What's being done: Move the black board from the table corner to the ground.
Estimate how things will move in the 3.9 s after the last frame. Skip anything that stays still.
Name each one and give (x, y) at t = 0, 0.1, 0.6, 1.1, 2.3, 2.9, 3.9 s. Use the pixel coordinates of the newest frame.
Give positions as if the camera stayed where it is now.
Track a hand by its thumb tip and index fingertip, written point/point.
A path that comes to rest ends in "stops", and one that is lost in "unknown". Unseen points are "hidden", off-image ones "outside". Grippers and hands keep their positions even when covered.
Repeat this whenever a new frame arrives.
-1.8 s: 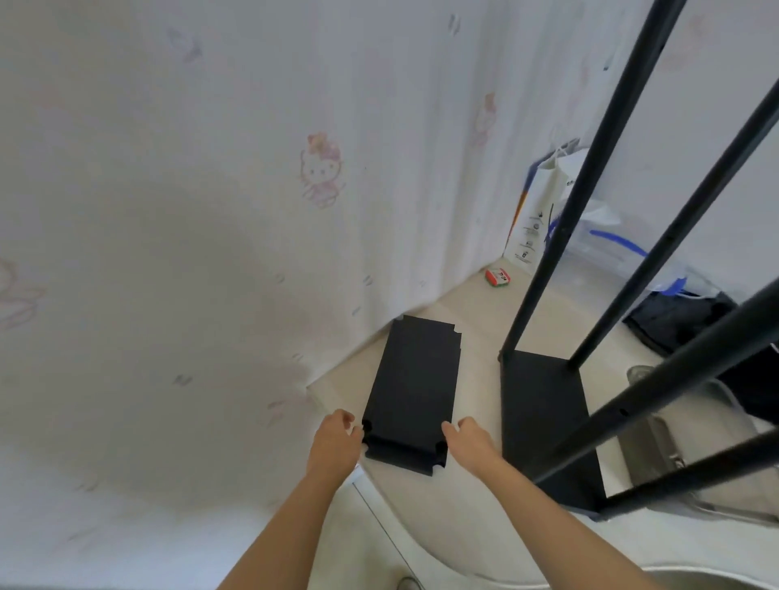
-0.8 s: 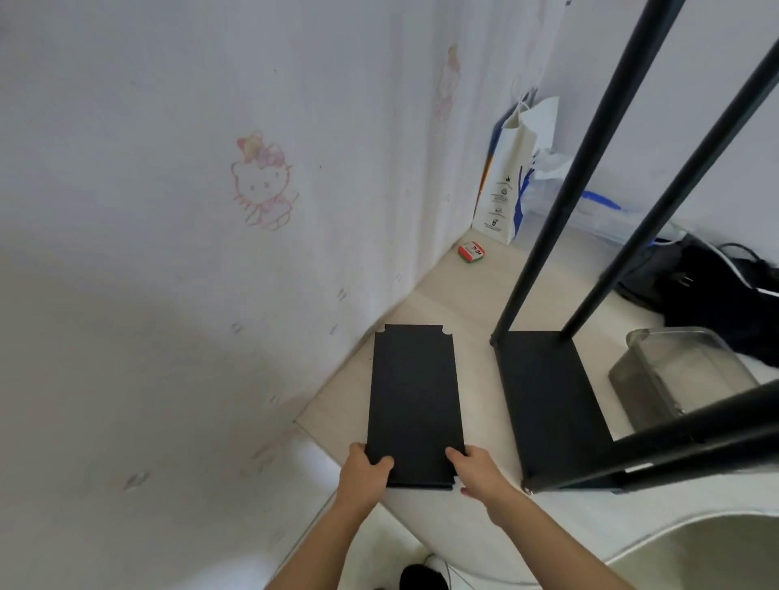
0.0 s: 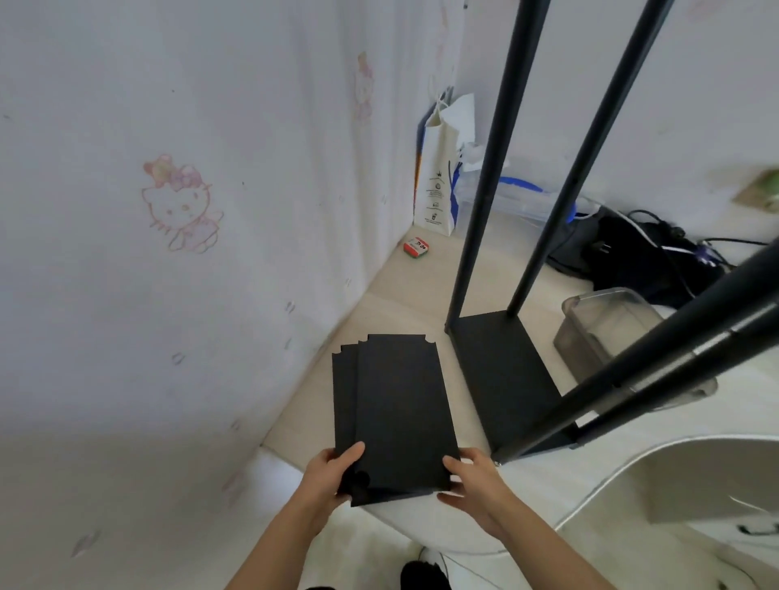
stack of black boards: (399, 416) (400, 421) (403, 497) outside outside outside outside
left hand: (363, 448)/(356, 457) (363, 452)/(357, 457) (352, 528)/(354, 521) outside outside outside outside
right hand: (446, 462)/(447, 455) (446, 471)/(447, 463) (444, 578)/(448, 565) outside outside outside outside

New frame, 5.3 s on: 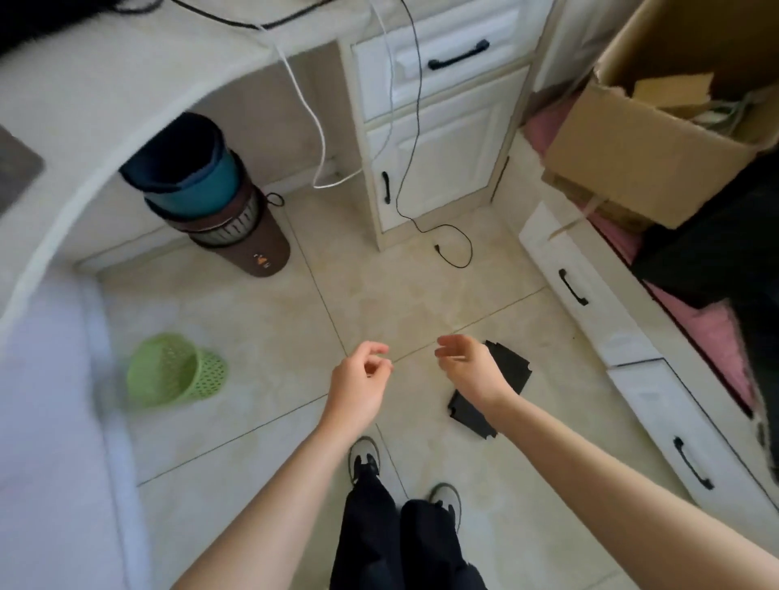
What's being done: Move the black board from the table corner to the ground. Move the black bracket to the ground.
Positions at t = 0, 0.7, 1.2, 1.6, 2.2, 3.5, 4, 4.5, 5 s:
black four-post bracket: (15, 168) (15, 168) (15, 168) (15, 168) hidden hidden hidden outside outside
left hand: (383, 361)/(390, 352) outside outside unknown
right hand: (444, 359)/(438, 342) outside outside outside unknown

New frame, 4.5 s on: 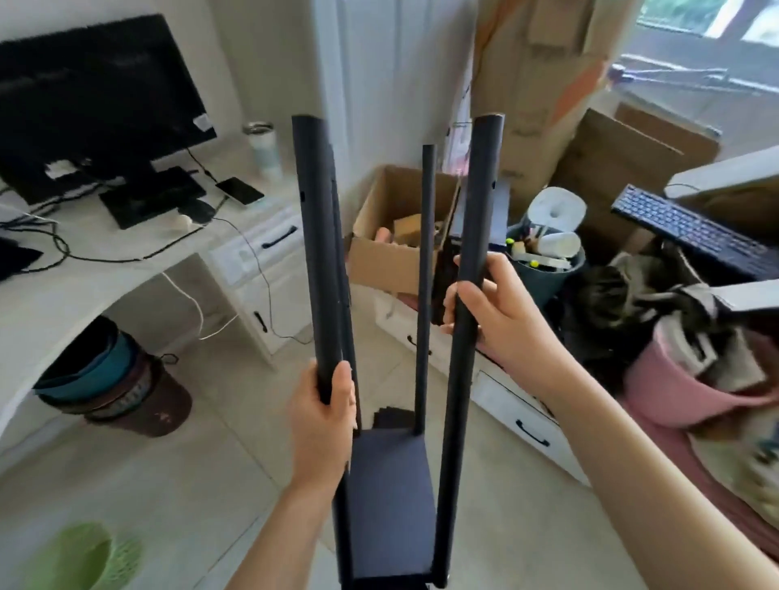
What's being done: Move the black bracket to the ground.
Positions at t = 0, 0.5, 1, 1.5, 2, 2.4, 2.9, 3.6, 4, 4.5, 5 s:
black four-post bracket: (392, 383) (508, 464) (565, 498) (542, 481) (530, 482) (521, 496) (516, 499) (510, 490) (510, 490) (510, 490) hidden
left hand: (343, 364)/(350, 383) (490, 420)/(492, 412) (559, 480)/(568, 460) (544, 483)/(543, 478) (524, 492)/(530, 489) (506, 526)/(509, 512) (495, 536)/(492, 517) (488, 550)/(496, 539) (326, 566)/(337, 550) outside outside
right hand: (457, 284)/(454, 265) (589, 436)/(591, 420) (652, 534)/(659, 510) (607, 516)/(614, 507) (584, 527)/(590, 518) (566, 568)/(570, 552) (560, 576)/(568, 562) (563, 581)/(564, 560) (399, 539)/(399, 522) (174, 510)/(169, 501) (29, 459)/(21, 461)

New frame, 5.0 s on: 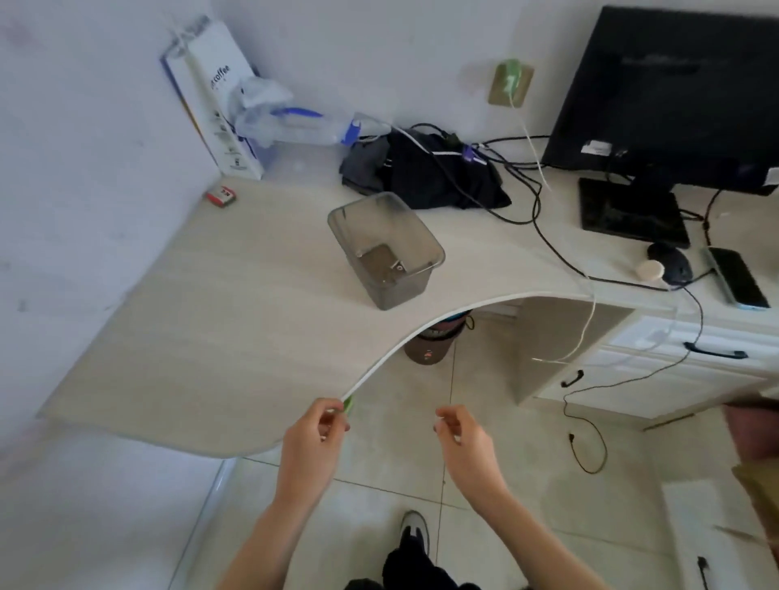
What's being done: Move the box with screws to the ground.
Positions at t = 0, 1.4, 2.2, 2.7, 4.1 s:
translucent plastic box of screws: (386, 249) (395, 262) (399, 267) (426, 304) outside
left hand: (338, 421)/(345, 412) (362, 207)/(356, 196) (356, 205)/(357, 215) (363, 254)/(365, 268) outside
right hand: (442, 422)/(434, 414) (424, 262)/(418, 272) (454, 258)/(448, 259) (492, 282)/(488, 277) outside

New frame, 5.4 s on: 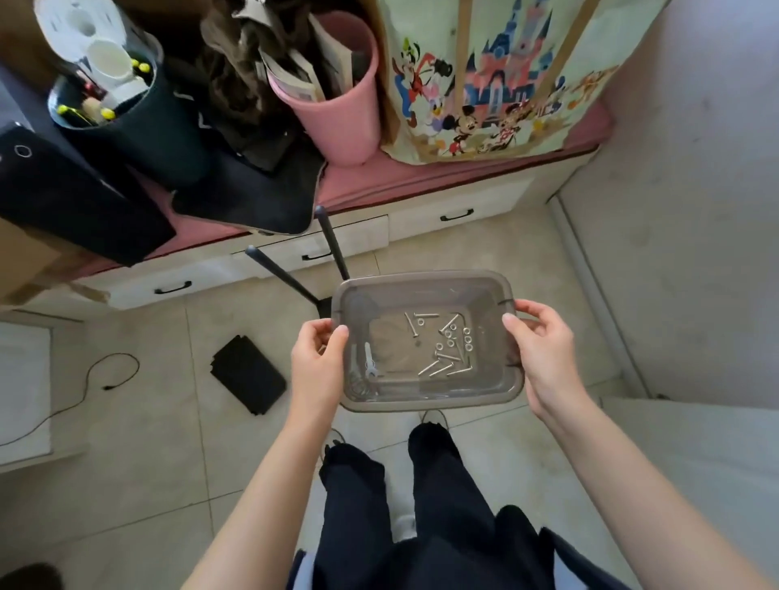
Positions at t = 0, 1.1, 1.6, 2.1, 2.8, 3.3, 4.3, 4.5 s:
translucent plastic box of screws: (427, 341) (466, 352) (440, 350) (435, 351) (434, 350) (425, 334) (430, 323) (432, 326)
left hand: (339, 325)/(340, 324) (429, 335)/(431, 337) (412, 342)/(409, 345) (406, 346)/(404, 349) (414, 332)/(413, 329) (402, 338)/(403, 338) (410, 333)/(411, 328) (414, 335)/(412, 330)
right hand: (504, 317)/(512, 304) (504, 350)/(507, 347) (470, 339)/(472, 338) (463, 335)/(463, 334) (440, 363)/(438, 362) (437, 336)/(439, 329) (447, 321)/(443, 315) (449, 326)/(450, 322)

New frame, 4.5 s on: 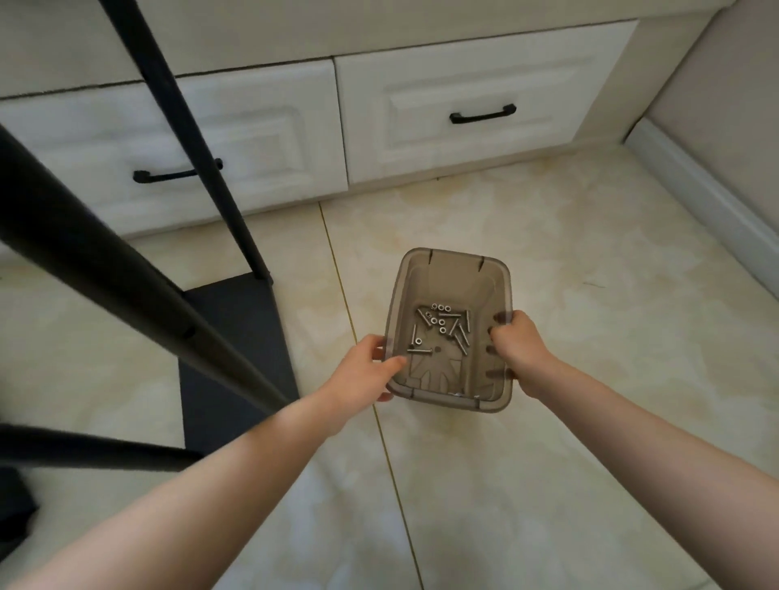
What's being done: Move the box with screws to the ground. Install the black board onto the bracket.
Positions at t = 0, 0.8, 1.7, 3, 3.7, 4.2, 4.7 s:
black four-post bracket: (164, 316) (164, 316) (96, 328) outside outside outside outside
translucent plastic box of screws: (449, 328) (441, 364) stops
left hand: (402, 352)/(396, 342) (20, 551)/(51, 522) outside outside outside outside unknown
right hand: (493, 331)/(492, 323) (223, 332)/(230, 270) outside outside outside outside outside/(3, 148)

